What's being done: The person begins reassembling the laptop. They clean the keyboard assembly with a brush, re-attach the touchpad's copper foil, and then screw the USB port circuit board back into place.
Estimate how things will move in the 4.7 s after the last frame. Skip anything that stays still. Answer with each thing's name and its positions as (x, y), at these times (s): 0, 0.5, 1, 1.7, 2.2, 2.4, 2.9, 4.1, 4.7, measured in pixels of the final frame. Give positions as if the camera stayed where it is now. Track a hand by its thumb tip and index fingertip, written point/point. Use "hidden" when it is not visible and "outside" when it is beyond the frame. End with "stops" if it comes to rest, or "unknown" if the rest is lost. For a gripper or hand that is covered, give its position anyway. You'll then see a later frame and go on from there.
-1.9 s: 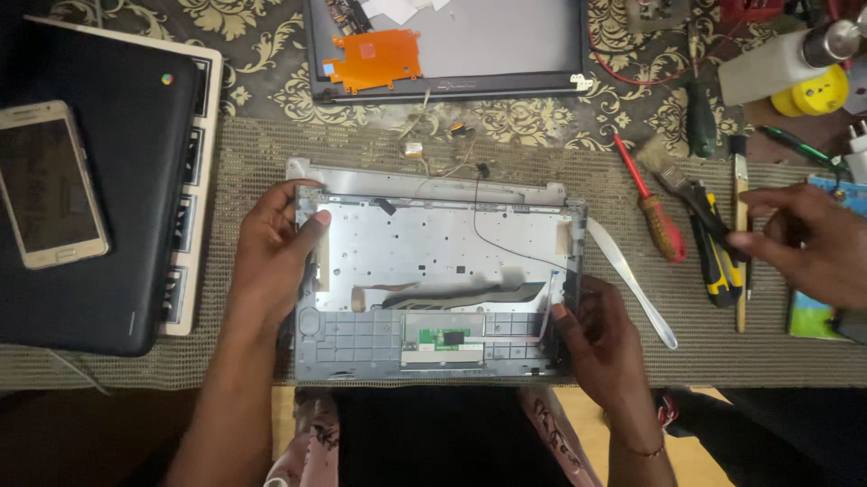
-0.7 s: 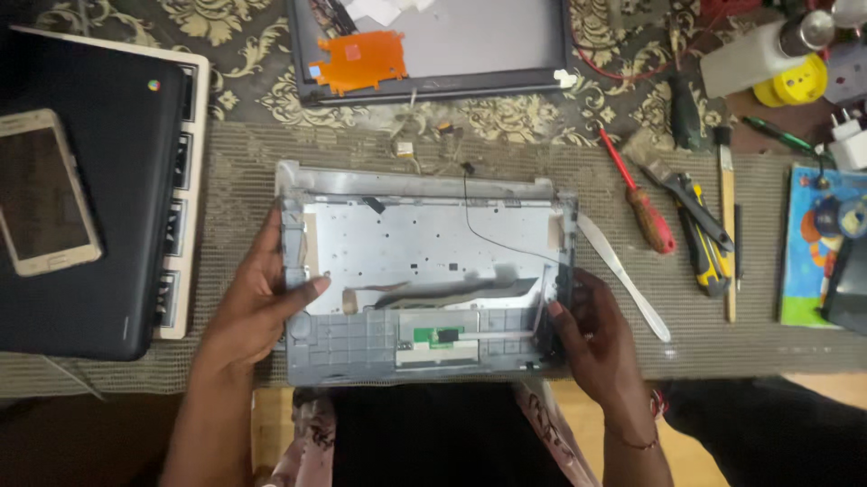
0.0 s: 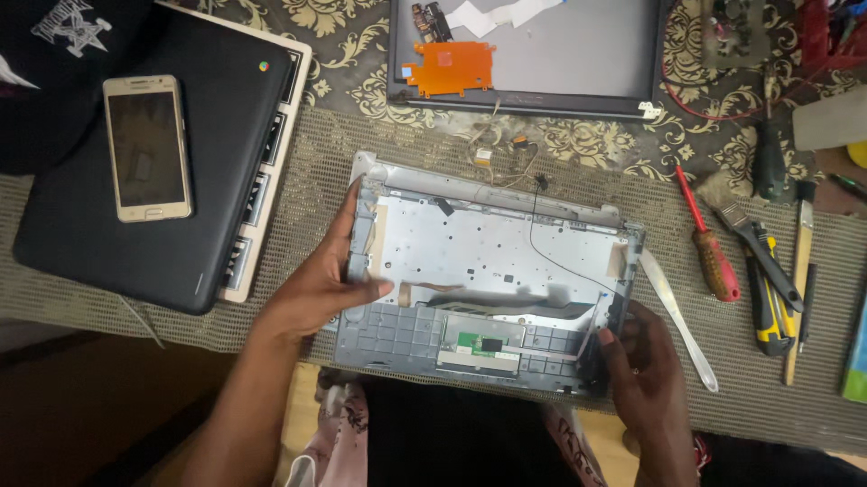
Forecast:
dark-handled paintbrush: (749, 237) (749, 237) (749, 237) (749, 237) (749, 237) (749, 237) (742, 222) (424, 189) (400, 164)
left hand: (388, 293)/(356, 181) (392, 283)/(359, 182) (397, 275)/(349, 186) (483, 379)/(508, 319) (492, 377)/(527, 323) (476, 372)/(494, 315) (351, 318)/(323, 279) (346, 306)/(342, 286) (345, 305)/(342, 283)
right hand: (605, 334)/(618, 305) (602, 335)/(625, 305) (602, 338)/(620, 303) (624, 342)/(638, 305) (730, 304)/(736, 299) (770, 274)/(783, 250) (715, 241)/(767, 255) (440, 177)/(462, 154) (398, 161)/(408, 148)

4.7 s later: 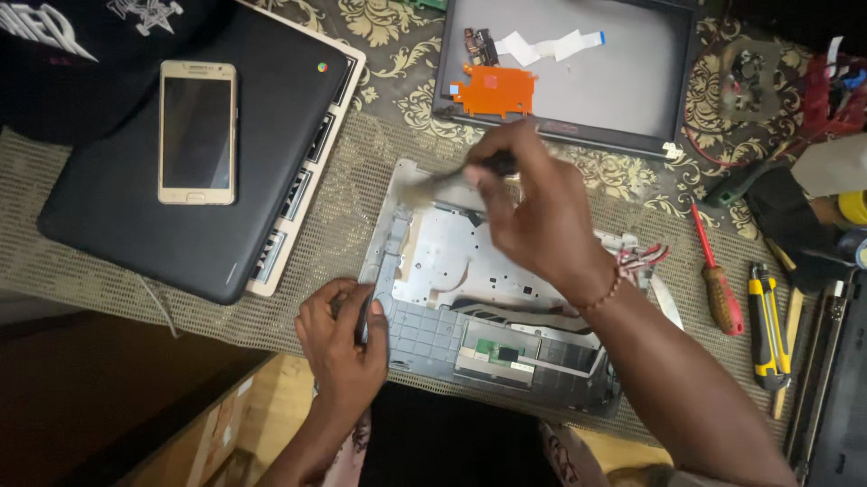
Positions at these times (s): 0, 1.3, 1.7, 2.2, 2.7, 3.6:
dark-handled paintbrush: (471, 172) (700, 289) (775, 305) (795, 286) (851, 376) (823, 418)
left hand: (375, 306)/(373, 284) (383, 301)/(378, 286) (383, 302)/(377, 285) (384, 302)/(379, 287) (596, 354)/(617, 315) (609, 331)/(640, 287)
right hand: (468, 169)/(479, 157) (712, 286)/(733, 287) (808, 308)/(839, 312) (816, 285)/(851, 289) outside outside

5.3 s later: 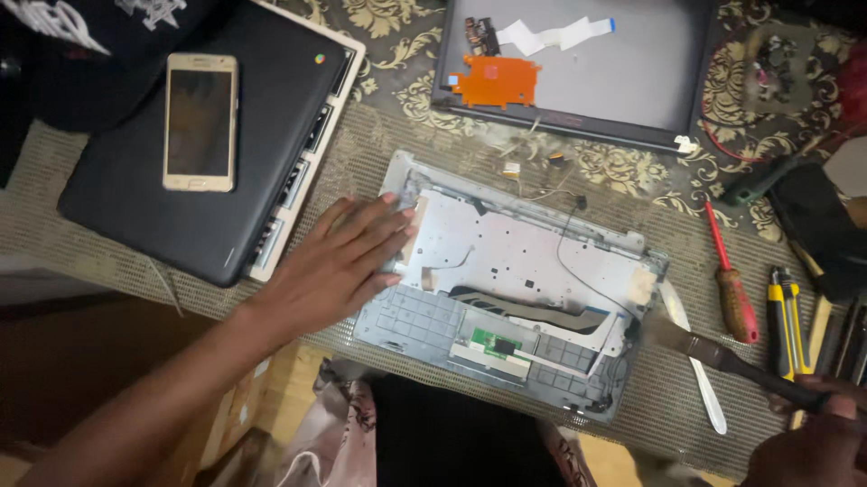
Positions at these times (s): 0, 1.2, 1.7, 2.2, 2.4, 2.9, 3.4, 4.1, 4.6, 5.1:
dark-handled paintbrush: (752, 373) (733, 373) (737, 376) (729, 376) (729, 377) (729, 385) (726, 383) (732, 382) (716, 376) (745, 344)
left hand: (401, 279)/(414, 225) (414, 289)/(409, 224) (414, 327)/(400, 248) (418, 328)/(396, 250) (407, 305)/(395, 245) (428, 247)/(415, 184) (415, 253)/(412, 187) (417, 280)/(369, 252) (433, 288)/(424, 271) (434, 291)/(425, 285)
right hand: (841, 407)/(792, 397) (834, 404)/(803, 385) (839, 402)/(800, 385) (825, 407)/(775, 394) (832, 400)/(782, 392) (813, 412)/(773, 398) (816, 402)/(771, 403) (797, 405)/(801, 399) (778, 391)/(791, 389) (798, 369)/(817, 383)

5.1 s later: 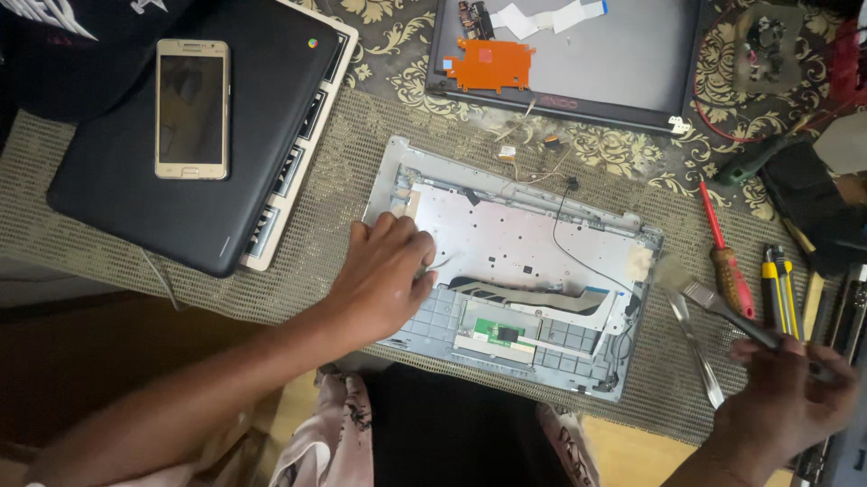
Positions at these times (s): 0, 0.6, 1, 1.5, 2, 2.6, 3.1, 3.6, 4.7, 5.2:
dark-handled paintbrush: (742, 322) (721, 317) (717, 310) stops
left hand: (433, 277)/(425, 271) (426, 322)/(431, 298) (426, 328)/(438, 315) (415, 327)/(435, 316) (413, 332)/(428, 311) (409, 337)/(425, 321) (396, 337)/(440, 310) (424, 373)/(436, 312) (440, 396)/(466, 329) (456, 400)/(477, 331)
right hand: (794, 344)/(812, 357) (731, 351)/(770, 336) (512, 335)/(511, 317) (456, 344)/(450, 323) (455, 352)/(448, 349) (451, 345)/(450, 338) (456, 348)/(455, 331) (464, 341)/(465, 321) (523, 350)/(526, 329) (628, 369)/(623, 363)

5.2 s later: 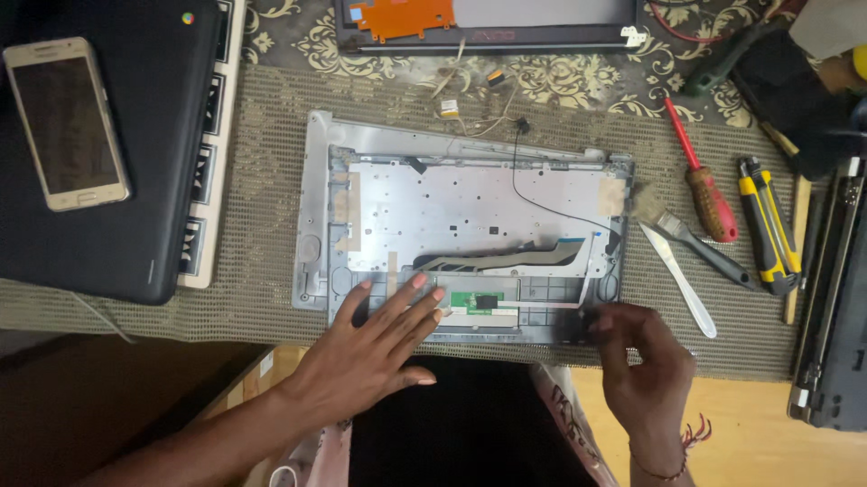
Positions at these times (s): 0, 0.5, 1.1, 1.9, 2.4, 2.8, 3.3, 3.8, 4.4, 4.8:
silver laptop keyboard assembly: (475, 248) (475, 248) (476, 251) (473, 251) (472, 255) (475, 253) (473, 256) (477, 264) (489, 285) (453, 267)
left hand: (433, 382)/(443, 309) (445, 378)/(456, 305) (473, 372)/(487, 283) (318, 243)/(292, 203) (320, 238)/(284, 191) (316, 223)/(297, 183) (369, 185)/(376, 158) (369, 201)/(379, 179) (388, 211)/(393, 212) (373, 153)/(389, 152)
right hand: (606, 319)/(601, 313) (620, 325)/(613, 313) (506, 327)/(514, 271) (635, 254)/(647, 238) (530, 179)/(529, 180) (524, 172)/(525, 165) (581, 215)/(572, 208) (685, 200)/(715, 179) (687, 232)/(690, 221) (665, 212)/(676, 188)

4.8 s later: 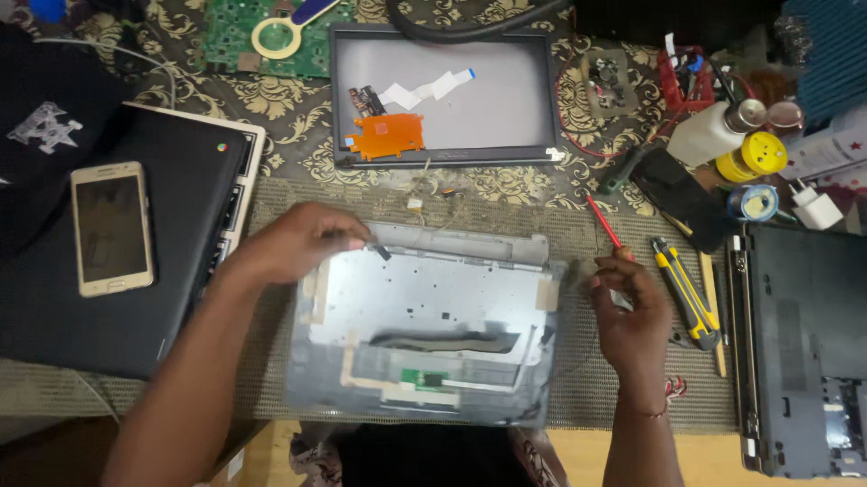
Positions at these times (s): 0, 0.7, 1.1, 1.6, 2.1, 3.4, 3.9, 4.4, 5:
orange copper foil sheet: (389, 135) (389, 135) (389, 135) (404, 131) (403, 122) (431, 354) (424, 351) stops
left hand: (360, 242)/(372, 242) (401, 220)/(413, 212) (416, 179)/(436, 159) (393, 153)/(401, 121) (394, 112)/(395, 115) (423, 362)/(439, 333) (391, 392)/(394, 353) (394, 387)/(392, 352) (391, 395)/(384, 367)
right hand: (596, 282)/(599, 263) (568, 249)/(571, 221) (562, 256)/(565, 231) (559, 268)/(569, 240) (603, 288)/(608, 272) (530, 383)/(570, 328) (467, 362)/(460, 336) (453, 368)/(453, 340) (446, 374)/(449, 346)

